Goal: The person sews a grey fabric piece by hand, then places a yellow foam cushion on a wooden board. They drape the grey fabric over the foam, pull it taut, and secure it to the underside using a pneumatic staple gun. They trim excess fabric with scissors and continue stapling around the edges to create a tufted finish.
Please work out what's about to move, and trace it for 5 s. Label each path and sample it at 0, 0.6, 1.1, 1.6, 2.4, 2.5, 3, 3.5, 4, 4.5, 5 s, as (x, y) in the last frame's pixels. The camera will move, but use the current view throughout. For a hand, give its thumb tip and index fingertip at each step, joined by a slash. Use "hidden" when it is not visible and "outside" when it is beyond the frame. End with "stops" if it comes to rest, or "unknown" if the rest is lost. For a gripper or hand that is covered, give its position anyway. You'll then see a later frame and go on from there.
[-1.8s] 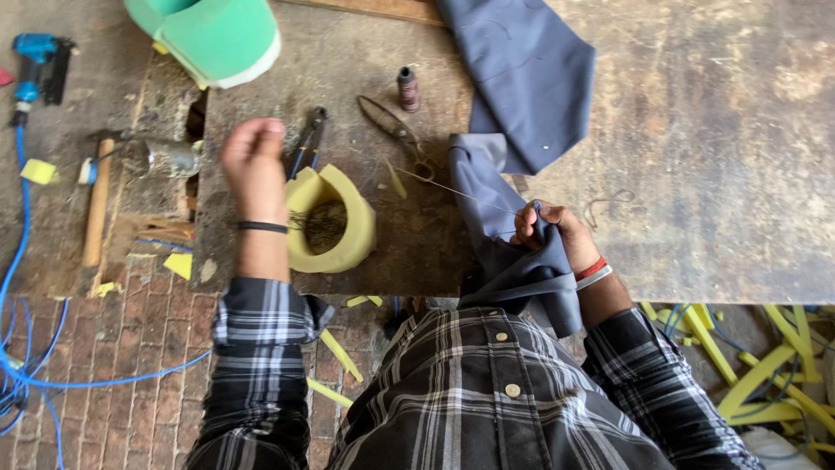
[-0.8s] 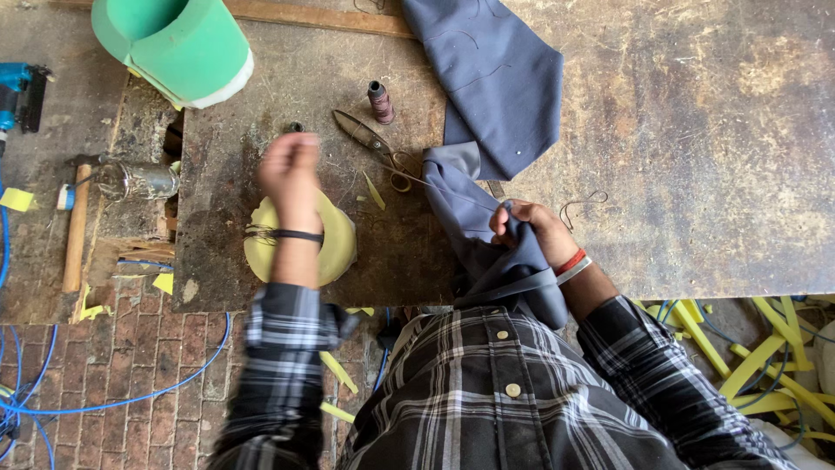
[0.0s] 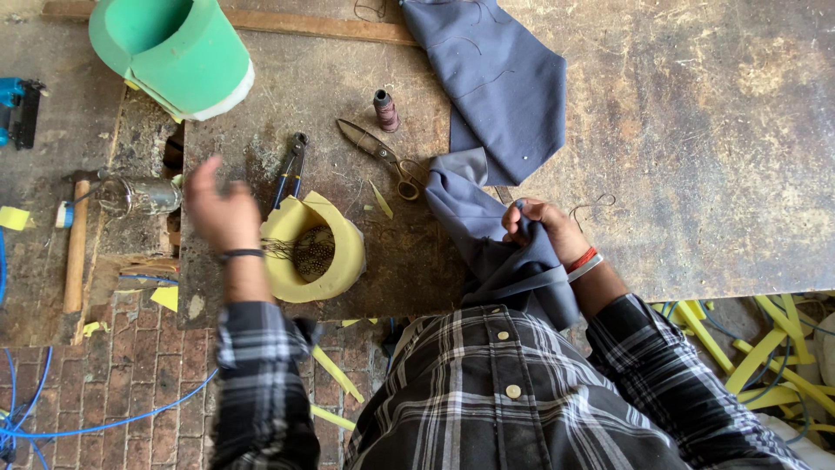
grey tufted fabric piece: (502, 244) (496, 243) (489, 242) (487, 246) (556, 277) (564, 295) (533, 270) (543, 263) (526, 290) (531, 273) (519, 268)
needle with dark thread: (440, 214) (473, 232) hidden hidden (517, 279) (511, 239) (574, 270) (574, 252) (542, 222) (560, 261) (535, 276)
left hand: (244, 180)/(234, 159) (471, 232)/(469, 230) (507, 375)/(520, 375) unknown
right hand: (529, 209)/(513, 222) (509, 213)/(492, 230) (497, 232)/(487, 250) (502, 234)/(491, 249) (516, 279)/(519, 275) (515, 256)/(508, 264) (550, 218)/(553, 215) (547, 214)/(544, 210) (520, 247)/(520, 220) (540, 213)/(545, 211) (516, 220)/(528, 207)

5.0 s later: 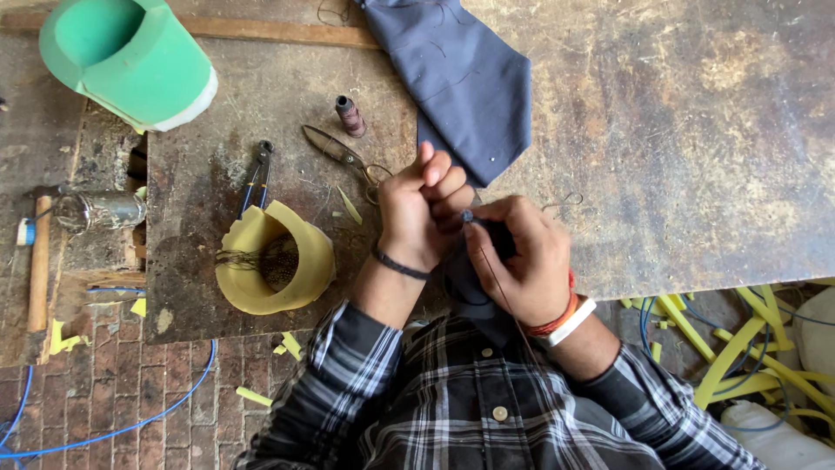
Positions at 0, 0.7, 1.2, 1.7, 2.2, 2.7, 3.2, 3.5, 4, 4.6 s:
grey tufted fabric piece: (476, 274) (479, 261) (455, 214) (455, 214) (455, 214) (455, 214) (455, 214) (455, 214) (446, 227) outside
left hand: (417, 142)/(423, 184) (394, 174)/(410, 220) (483, 222)/(482, 250) (495, 226)/(481, 243) (493, 247)/(502, 260) (464, 227)/(471, 210) (442, 211)/(462, 222) (474, 217)/(481, 243) (476, 239)/(469, 222) outside
right hand: (472, 226)/(483, 212) (569, 302)/(539, 282) (542, 134)/(535, 141) (536, 137)/(526, 142) (530, 262)/(529, 278) (531, 201)/(522, 224) (540, 122)/(528, 124) (536, 120)/(530, 124) (459, 215)/(456, 191) (552, 193)/(556, 179)

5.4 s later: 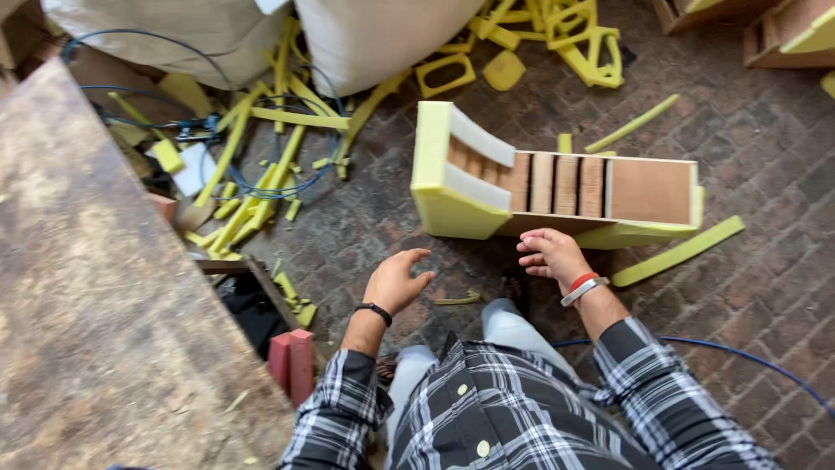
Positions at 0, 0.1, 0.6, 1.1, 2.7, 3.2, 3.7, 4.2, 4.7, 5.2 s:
wooden frame padded with yellow foam: (555, 185) (555, 185) (545, 183) (536, 197) (193, 132) (154, 182) (88, 202) (86, 257) (49, 287) (67, 319)
left hand: (429, 274)/(423, 251) (451, 262)/(444, 242) (412, 194)/(375, 185) (408, 215)/(390, 215) unknown
right hand: (526, 239)/(520, 238) (548, 242)/(543, 243) (545, 233)/(544, 237) (543, 219)/(571, 202) outside outside outside outside/(8, 200) (96, 139)/(120, 137) (134, 179)/(136, 165)

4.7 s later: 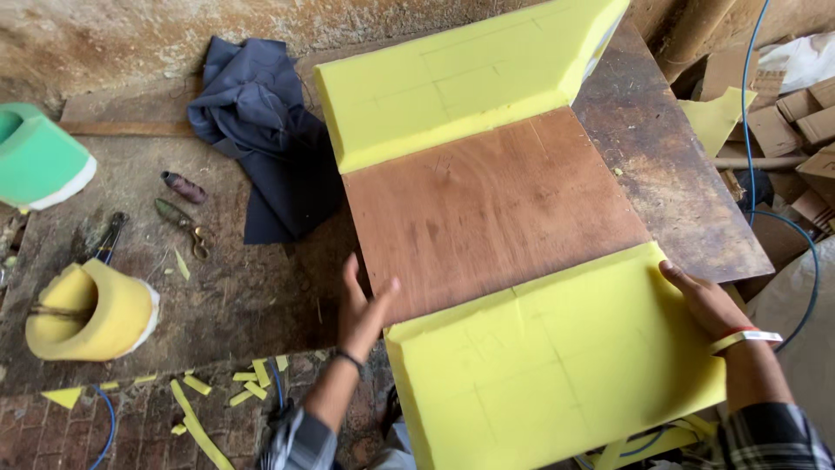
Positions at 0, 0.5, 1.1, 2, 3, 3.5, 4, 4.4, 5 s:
grey tufted fabric piece: (248, 107) (248, 107) (248, 107) (266, 132) outside outside (433, 453) (487, 451) (480, 322)
wooden frame padded with yellow foam: (496, 215) (460, 219) (445, 218) stops
left hand: (399, 275)/(357, 256) (370, 288)/(363, 279) (325, 206)/(320, 198) (241, 107)/(244, 95) outside (420, 453)/(437, 431) (410, 402)/(418, 398) (329, 344)/(346, 326) (336, 380)/(328, 370)
right hand: (662, 258)/(662, 267) (604, 267)/(623, 267) (354, 254)/(379, 196) (365, 247)/(399, 193) (471, 417)/(472, 399) outside (509, 452)/(518, 428) (751, 445)/(758, 427) (623, 316)/(648, 320)

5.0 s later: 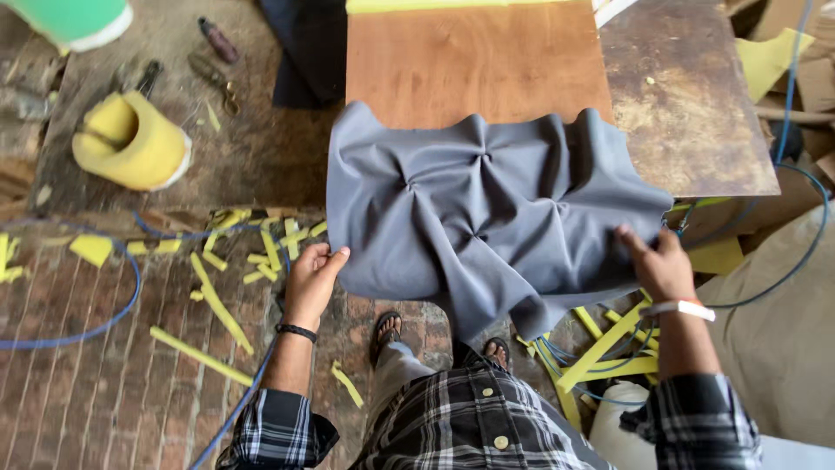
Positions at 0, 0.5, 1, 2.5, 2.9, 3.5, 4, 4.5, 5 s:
grey tufted fabric piece: (485, 215) (474, 217) (482, 223) (432, 215) (431, 183) stops
blue pneumatic staple gun: (665, 246) (665, 246) (665, 246) (665, 246) (665, 246) (665, 246) (665, 246) (697, 228) (739, 203)
blue air hose: (822, 215) (822, 215) (822, 215) (822, 215) (822, 215) (822, 215) (774, 210) (773, 176) outside
left hand: (346, 248)/(339, 243) (306, 253)/(295, 254) (349, 155)/(334, 160) (514, 350)/(518, 332) (593, 322)/(605, 310) (660, 203)/(656, 168) (649, 229)/(639, 176) (653, 220)/(638, 189) (748, 208)/(744, 221)
right hand: (623, 229)/(645, 239) (646, 223)/(656, 221) (597, 154)/(612, 149) (535, 274)/(543, 243) (652, 296)/(654, 288) (780, 255)/(779, 259) (740, 228)/(778, 238) (791, 185)/(771, 197) outside

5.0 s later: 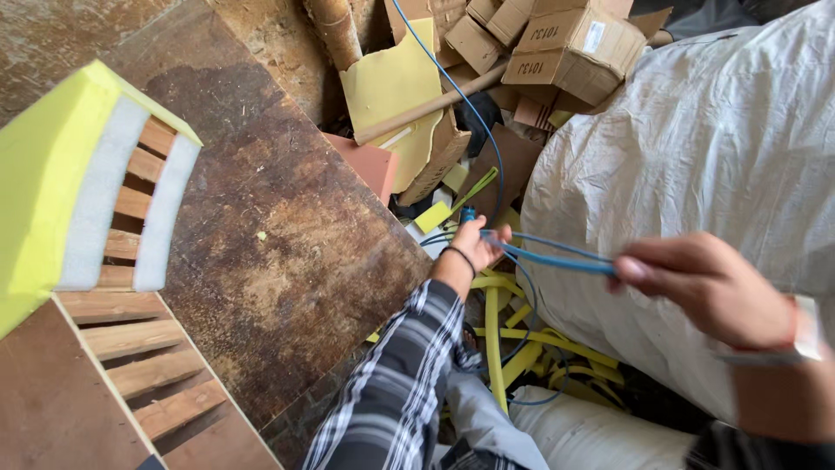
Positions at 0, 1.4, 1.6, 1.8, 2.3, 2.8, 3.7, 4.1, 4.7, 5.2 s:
blue pneumatic staple gun: (468, 217) (577, 42) (562, 42) (398, 120) outside outside stops
blue air hose: (555, 260) (566, 293) (530, 278) (538, 277) (412, 319) (342, 354) (130, 460) stops
left hand: (484, 205)/(491, 216) (473, 247)/(477, 238) (462, 243)/(464, 231) (411, 307)/(405, 280) outside outside outside (181, 455)/(156, 416) outside outside
right hand: (627, 277)/(621, 294) (574, 121)/(567, 105) (553, 123)/(533, 110) (440, 166)/(432, 156) (159, 317)/(140, 266) (171, 320)/(143, 280) (279, 391)/(257, 367) (198, 469)/(152, 411) outside outside

